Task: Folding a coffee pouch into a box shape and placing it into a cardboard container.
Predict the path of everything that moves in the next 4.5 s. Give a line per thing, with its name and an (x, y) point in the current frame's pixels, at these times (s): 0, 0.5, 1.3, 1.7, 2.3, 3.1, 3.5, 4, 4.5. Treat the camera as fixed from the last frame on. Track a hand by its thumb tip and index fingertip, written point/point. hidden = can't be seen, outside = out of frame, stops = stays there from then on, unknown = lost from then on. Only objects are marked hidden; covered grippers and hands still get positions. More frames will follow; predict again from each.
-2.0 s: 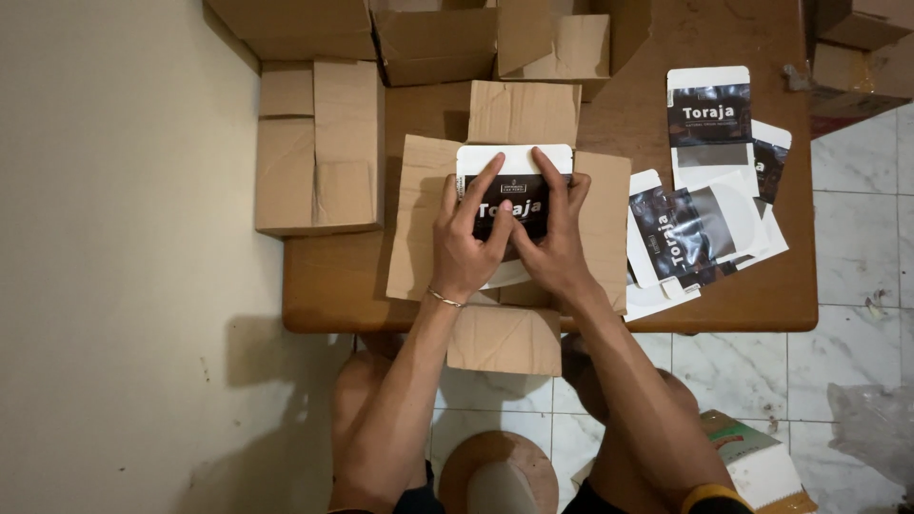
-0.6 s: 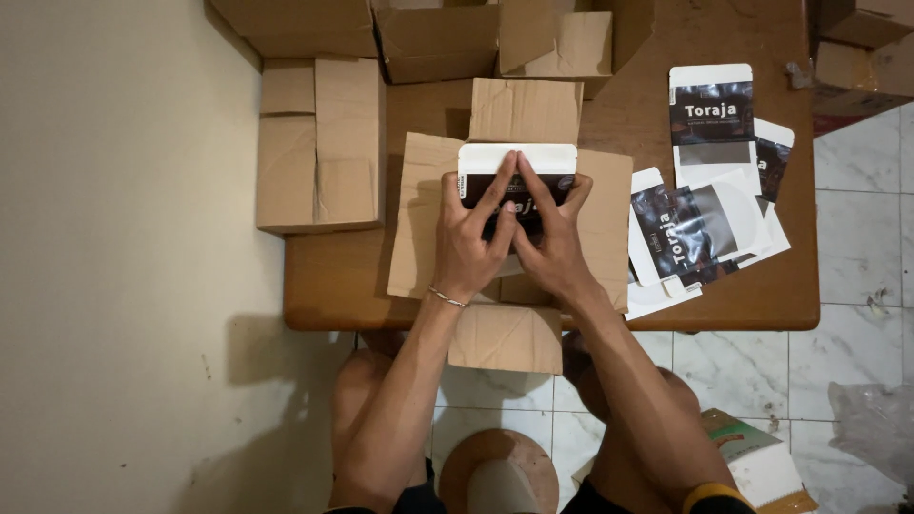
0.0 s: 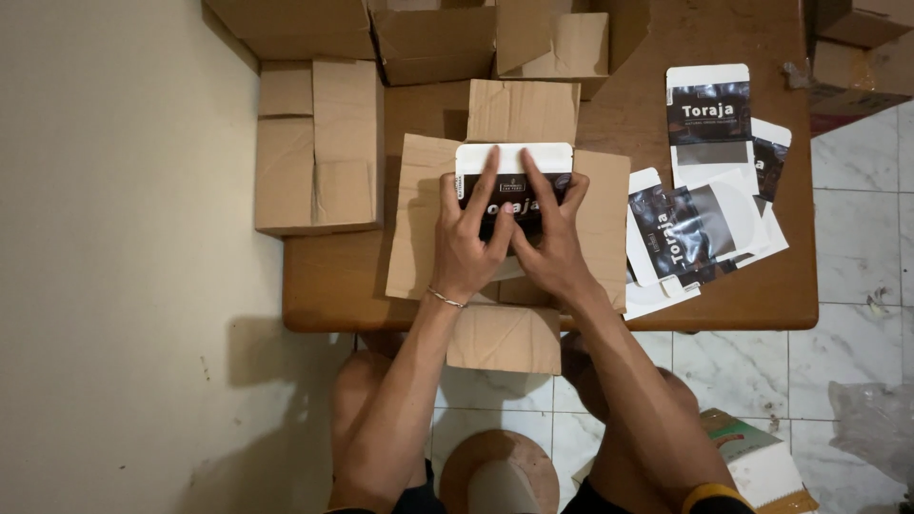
left hand: (510, 206)/(502, 154) (509, 207)/(502, 154) (509, 206)/(491, 150) (510, 205)/(478, 144) (510, 205)/(473, 145) (496, 195)/(507, 162) (502, 204)/(468, 147) (532, 213)/(496, 143) (479, 182)/(457, 147)
right hand: (504, 219)/(523, 155) (505, 220)/(530, 153) (507, 219)/(539, 149) (508, 220)/(548, 149) (508, 216)/(557, 141) (517, 206)/(517, 162) (476, 236)/(519, 160) (536, 233)/(535, 211) (546, 191)/(586, 139)

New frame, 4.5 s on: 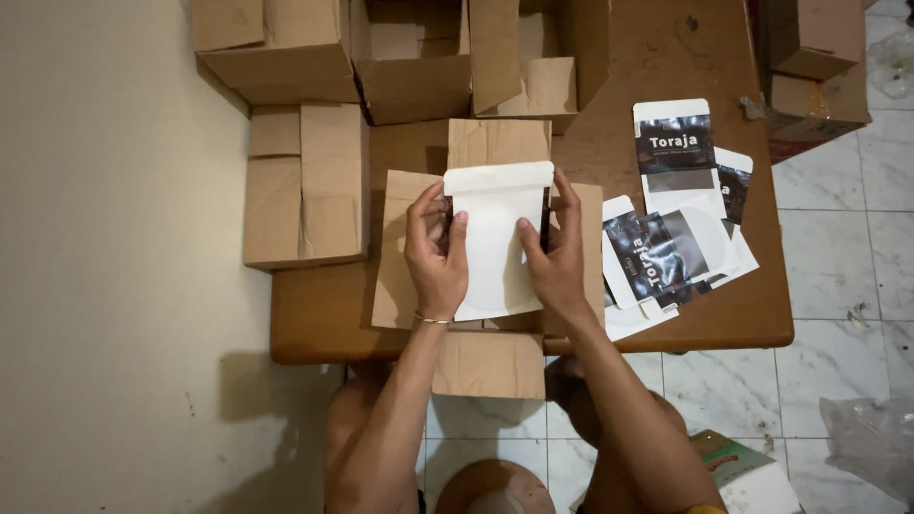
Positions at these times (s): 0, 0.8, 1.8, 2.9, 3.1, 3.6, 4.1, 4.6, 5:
left hand: (459, 215)/(437, 183) (476, 224)/(440, 177) (480, 230)/(442, 180) (480, 229)/(442, 181) (483, 230)/(447, 180) (482, 231)/(450, 180) (476, 230)/(453, 182) (477, 230)/(458, 182) (478, 230)/(462, 181)
right hand: (524, 220)/(557, 171) (507, 233)/(555, 174) (498, 239)/(530, 179) (496, 238)/(529, 177) (494, 241)/(506, 187) (490, 244)/(508, 186) (489, 242)/(493, 196) stops

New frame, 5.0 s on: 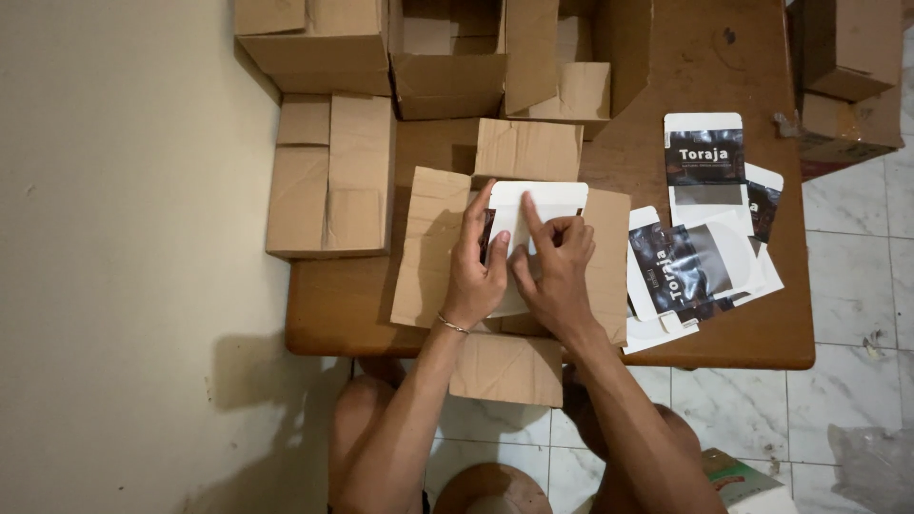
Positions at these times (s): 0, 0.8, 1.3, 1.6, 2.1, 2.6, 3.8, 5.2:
left hand: (505, 231)/(492, 180) (508, 239)/(504, 189) (508, 237)/(507, 186) (508, 242)/(511, 190) (507, 240)/(508, 186) (506, 238)/(504, 186) (503, 233)/(498, 185) (497, 234)/(488, 184)

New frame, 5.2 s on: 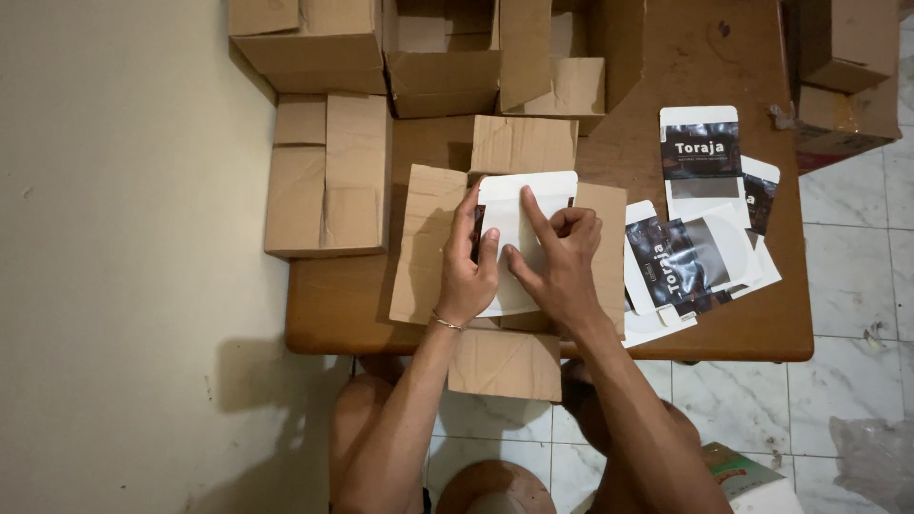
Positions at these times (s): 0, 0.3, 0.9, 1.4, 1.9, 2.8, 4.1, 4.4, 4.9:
black and white Toraja coffee pouch: (521, 243) (520, 242) (516, 241) (515, 241) (512, 239) (539, 264) stops
left hand: (493, 233)/(483, 184) (493, 231)/(483, 184) (487, 229)/(474, 181) (486, 229)/(474, 183) (486, 229)/(473, 183) (510, 267)/(488, 211) (510, 237)/(490, 187) stops
right hand: (500, 248)/(524, 189) (502, 248)/(539, 184) (499, 251)/(527, 188) (498, 252)/(537, 186) (504, 253)/(565, 179) (565, 262)/(558, 270) (592, 233)/(551, 224) (593, 233)/(556, 223) (595, 225)/(547, 213)

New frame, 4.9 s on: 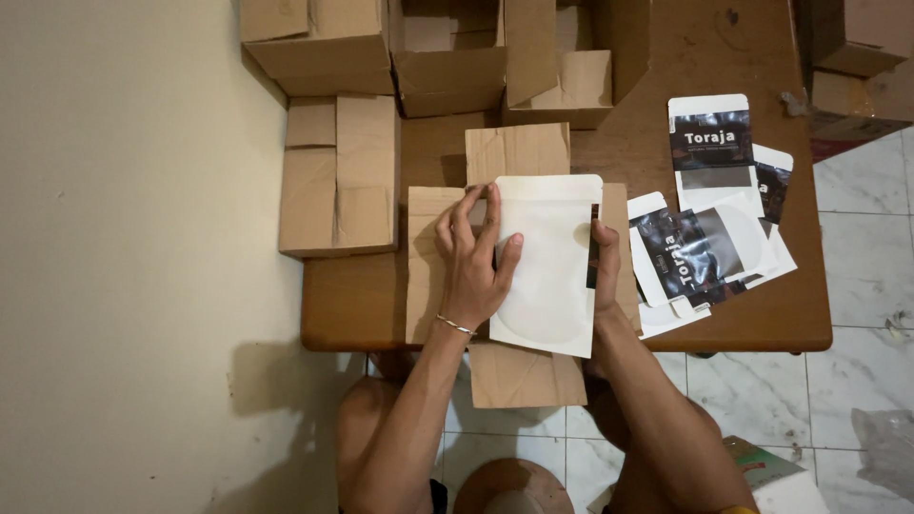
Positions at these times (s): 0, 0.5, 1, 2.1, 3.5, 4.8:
left hand: (523, 236)/(501, 185) (523, 232)/(504, 185) (527, 232)/(505, 183) (517, 230)/(511, 188) (531, 242)/(526, 197) (546, 258)/(544, 204)
right hand: (609, 223)/(560, 212) (616, 224)/(583, 215) (599, 234)/(594, 207) (599, 221)/(561, 216) (587, 219)/(544, 223) (576, 215)/(536, 226)

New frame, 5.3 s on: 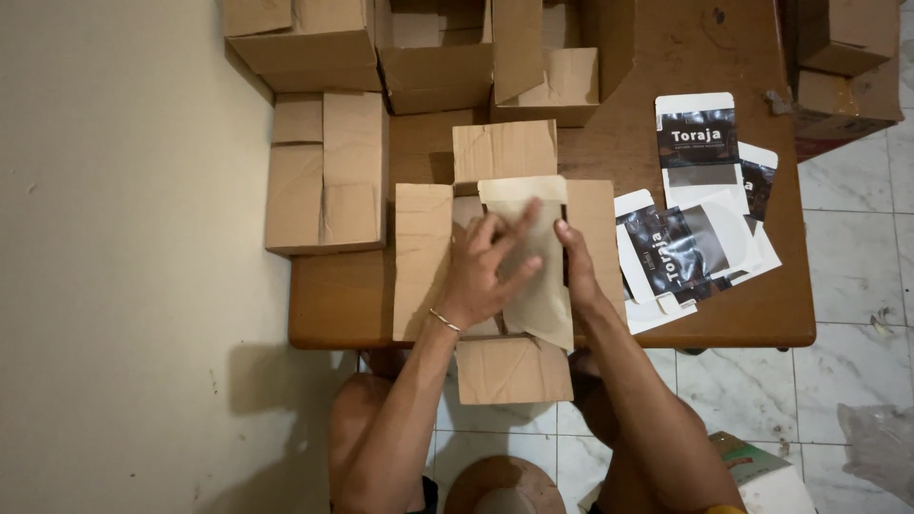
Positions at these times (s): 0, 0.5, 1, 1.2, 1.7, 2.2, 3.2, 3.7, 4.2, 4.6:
left hand: (539, 262)/(541, 205) (541, 259)/(529, 193) (535, 248)/(498, 175) (547, 280)/(543, 218) (534, 254)/(510, 188) (535, 252)/(501, 175) (537, 262)/(541, 211) (531, 254)/(524, 199) (536, 253)/(542, 205) (536, 252)/(531, 200)
right hand: (570, 221)/(535, 231) (548, 216)/(525, 193) (529, 248)/(521, 201) (547, 240)/(526, 218) (526, 251)/(508, 246) (516, 257)/(495, 231) (533, 254)/(505, 223) (521, 252)/(506, 204) (528, 242)/(520, 201) (538, 247)/(524, 203)

